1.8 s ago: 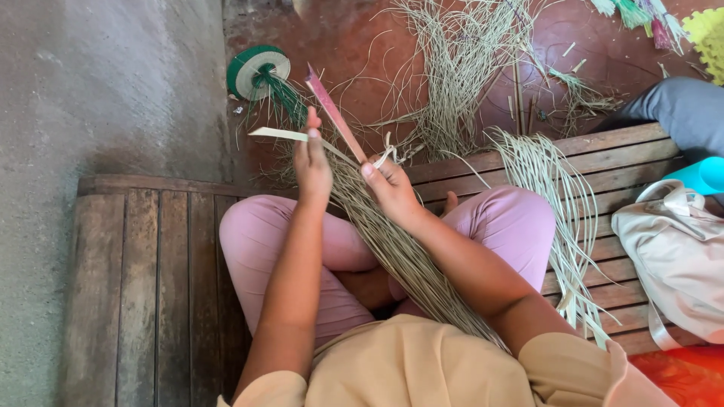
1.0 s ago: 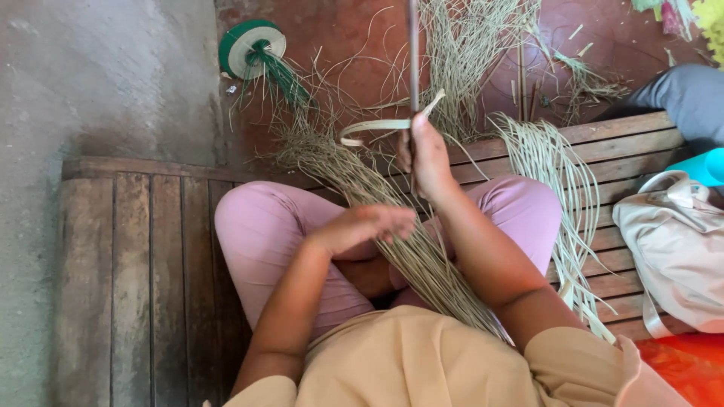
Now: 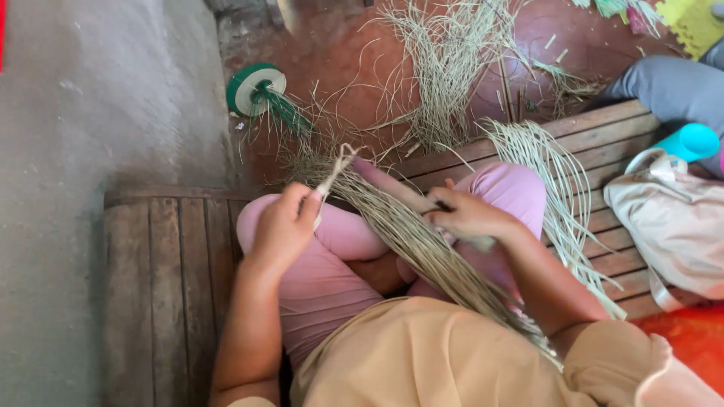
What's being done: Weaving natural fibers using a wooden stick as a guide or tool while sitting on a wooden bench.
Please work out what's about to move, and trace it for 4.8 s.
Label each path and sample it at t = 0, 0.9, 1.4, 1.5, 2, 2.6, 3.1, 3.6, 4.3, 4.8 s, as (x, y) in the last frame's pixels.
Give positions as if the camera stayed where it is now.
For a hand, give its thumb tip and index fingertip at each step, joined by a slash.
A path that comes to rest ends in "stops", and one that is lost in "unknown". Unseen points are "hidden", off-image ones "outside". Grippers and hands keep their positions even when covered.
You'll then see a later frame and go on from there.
pink-tipped flat wooden stick: (414, 200) (379, 205) (350, 188) (342, 189) (381, 122) (344, 185) (394, 106) (341, 176) (375, 125) (332, 171)
pale split fiber strip: (331, 179) (386, 235) (368, 220) (364, 219) (396, 186) (363, 217) (388, 186) (364, 218) (387, 193) (357, 221)
left hand: (318, 197)/(315, 200) (396, 246)/(388, 246) (376, 233)/(372, 235) (371, 231)/(367, 234) (360, 234)/(362, 233) (373, 235)/(370, 234) (336, 249)/(338, 251) (365, 225)/(363, 223) (346, 258)/(350, 262) (359, 226)/(354, 226)
right hand: (429, 220)/(430, 211) (388, 232)/(394, 217) (368, 217)/(375, 203) (362, 216)/(370, 203) (396, 151)/(410, 145) (362, 216)/(372, 201) (400, 133)/(416, 135) (359, 209)/(368, 196) (383, 150)/(396, 144) (347, 205)/(357, 192)

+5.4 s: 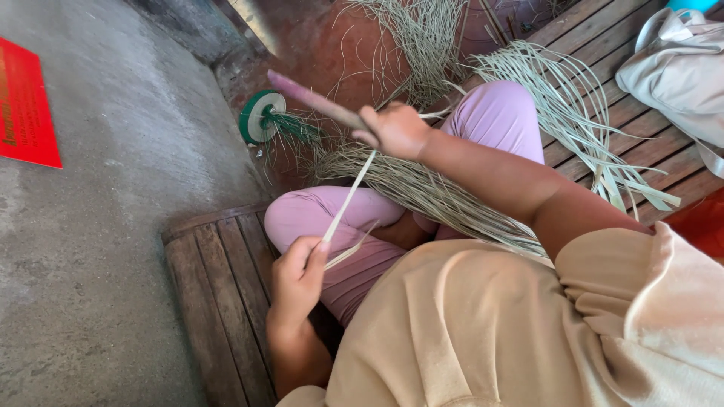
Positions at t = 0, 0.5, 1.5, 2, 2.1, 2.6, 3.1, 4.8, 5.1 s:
pink-tipped flat wooden stick: (337, 113) (311, 133) (387, 67) (320, 148) (324, 138) (360, 77) (306, 117) (396, 121) (538, 86)
pale split fiber strip: (362, 175) (355, 180) (345, 159) (361, 187) (365, 184) (361, 158) (357, 160) (305, 158) (359, 87)
left hand: (326, 245)/(331, 246) (337, 191)/(306, 160) (327, 209)/(329, 214) (362, 193)/(362, 195) (362, 196)/(363, 199) (310, 216)/(320, 217) (354, 165)/(341, 144) (137, 119)/(139, 136) (228, 144)/(255, 124)
right hand: (356, 137)/(368, 122) (339, 156)/(351, 141) (396, 91)/(409, 89) (344, 174)/(354, 157) (346, 166)/(357, 149) (369, 109)/(385, 98) (332, 142)/(348, 127) (422, 170)/(400, 164) (517, 110)/(506, 111)

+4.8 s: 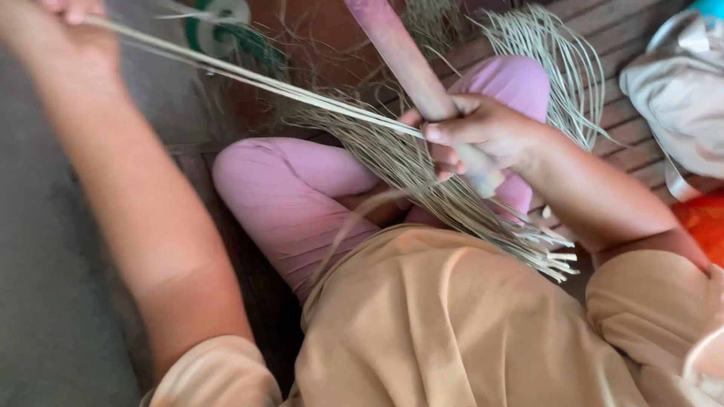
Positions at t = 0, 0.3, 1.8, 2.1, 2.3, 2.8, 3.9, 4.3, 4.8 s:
pink-tipped flat wooden stick: (413, 70) (588, 64) (534, 75) (546, 54) (558, 53) (574, 65) (661, 151) (683, 171) (640, 164)
pale split fiber strip: (283, 90) (374, 11) hidden (491, 26) (493, 26) (470, 21) (664, 114) (593, 128) (582, 147)
left hand: outside/(36, 6) (180, 52)/(219, 29) unknown
right hand: (431, 139)/(404, 125) (557, 89)/(539, 86) (483, 102)/(499, 76) (512, 41)/(516, 59) (520, 68)/(527, 63) (531, 99)/(527, 94) (686, 105)/(698, 132) (652, 182)/(659, 179) (622, 198)/(624, 193)

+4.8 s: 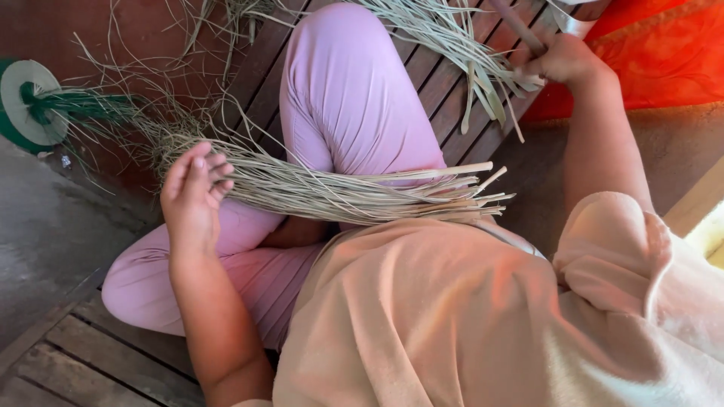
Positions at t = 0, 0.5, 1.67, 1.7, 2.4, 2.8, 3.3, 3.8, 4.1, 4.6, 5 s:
pink-tipped flat wooden stick: (520, 27) outside (484, 46) (485, 46) (350, 177) (325, 170) (90, 75) outside outside outside (64, 77)
pale split fiber strip: hidden hidden hidden hidden hidden hidden (99, 119) (39, 119) (107, 131) (151, 97) (141, 121)
left hand: (200, 160)/(205, 146) (207, 199)/(209, 187) (215, 199)/(213, 189) (217, 198)/(216, 188) (224, 195)/(224, 185) (227, 194)/(227, 185) (153, 165)/(176, 156) (87, 158)/(99, 148) (118, 137)/(124, 143) (151, 194)/(165, 195) (157, 143)/(161, 141)
right hand: (521, 74)/(520, 67) (476, 20)/(472, 14) (505, 80)/(509, 77) (504, 83)/(507, 77) (382, 189)/(376, 172) (362, 201)/(366, 193) (84, 124)/(96, 110) outside (27, 118)/(75, 112) (95, 11)/outside (79, 104)/(106, 95)

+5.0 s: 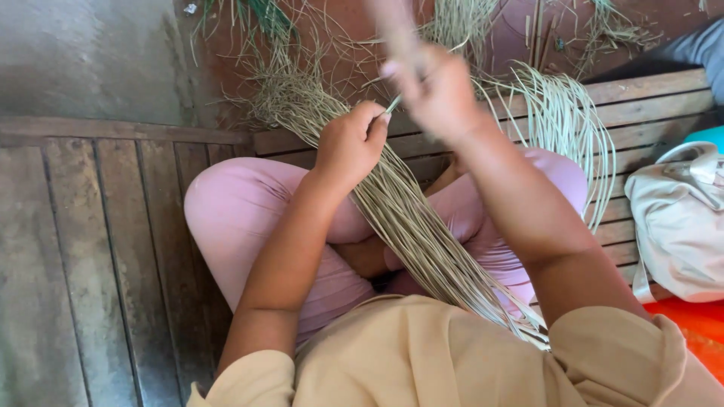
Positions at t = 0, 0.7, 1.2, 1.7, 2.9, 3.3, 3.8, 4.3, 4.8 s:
pink-tipped flat wooden stick: (402, 40) outside (396, 49) (384, 42) (321, 91) (322, 143) (369, 48) (331, 66) (398, 37)
pale split fiber strip: (395, 103) (375, 59) (328, 74) (330, 83) (340, 109) (288, 65) (347, 75) (337, 83) (348, 102)
left hand: (379, 121)/(379, 120) (364, 119)/(373, 123) (336, 90)/(344, 79) (322, 81)/(323, 83) (329, 82)/(336, 78) (280, 61)/(286, 66) (332, 71)/(342, 69) (345, 75)/(344, 83) (331, 76)/(337, 91)
right hand: (391, 61)/(400, 69) (465, 7)/(473, 7) (361, 112)/(373, 98) (369, 100)/(381, 76) (340, 118)/(356, 104) (344, 162)/(359, 140) (361, 81)/(371, 77) (352, 95)/(356, 104) (406, 69)/(409, 86)

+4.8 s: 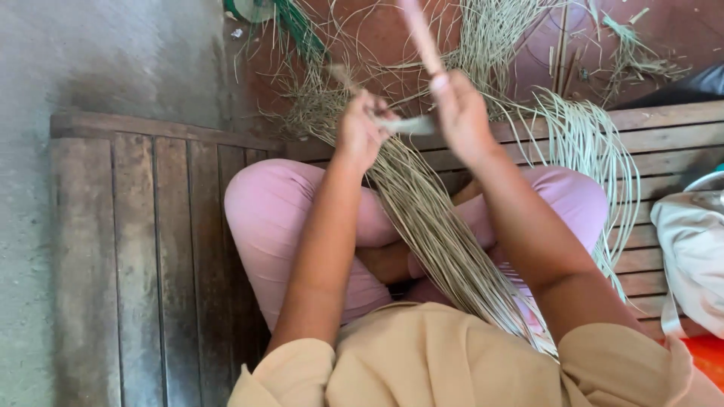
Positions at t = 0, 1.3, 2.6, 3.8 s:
pink-tipped flat wooden stick: (430, 57) (419, 116) (396, 75) (415, 69)
pale split fiber strip: (379, 115) (351, 51) (398, 105) (428, 83)
left hand: (365, 92)/(370, 105) (332, 96)/(342, 115) (353, 88)/(358, 96) (396, 105)/(407, 93)
right hand: (436, 85)/(438, 101) (419, 138)/(442, 136) (412, 106)/(413, 139) (415, 95)/(401, 98)

